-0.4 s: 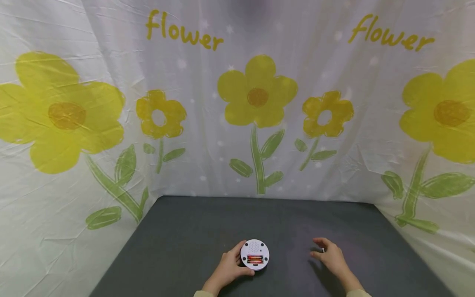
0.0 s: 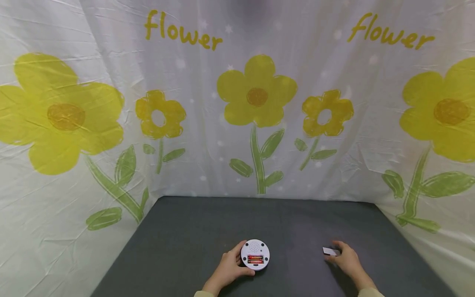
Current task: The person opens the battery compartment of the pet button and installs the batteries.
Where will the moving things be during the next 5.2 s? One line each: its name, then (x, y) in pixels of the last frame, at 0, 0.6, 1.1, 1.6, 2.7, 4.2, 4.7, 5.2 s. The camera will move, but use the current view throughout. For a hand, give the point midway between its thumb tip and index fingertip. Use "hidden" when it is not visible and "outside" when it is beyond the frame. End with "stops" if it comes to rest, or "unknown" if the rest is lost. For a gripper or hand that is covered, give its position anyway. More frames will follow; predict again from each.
white battery cover: (331, 252) (330, 252) (329, 253) (330, 252) (294, 246) (255, 261) stops
right hand: (323, 249) (326, 252) (325, 255) (325, 255) (287, 248) (251, 263) stops

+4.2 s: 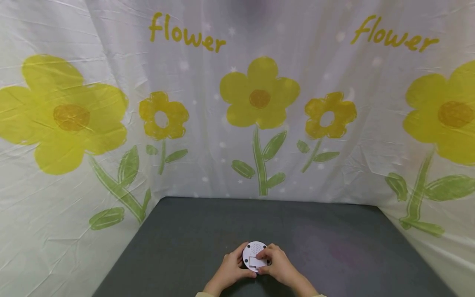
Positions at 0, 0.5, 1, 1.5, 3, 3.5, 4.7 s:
right hand: (253, 265) (252, 264) (252, 264) (253, 265) (261, 252) (260, 256) unknown

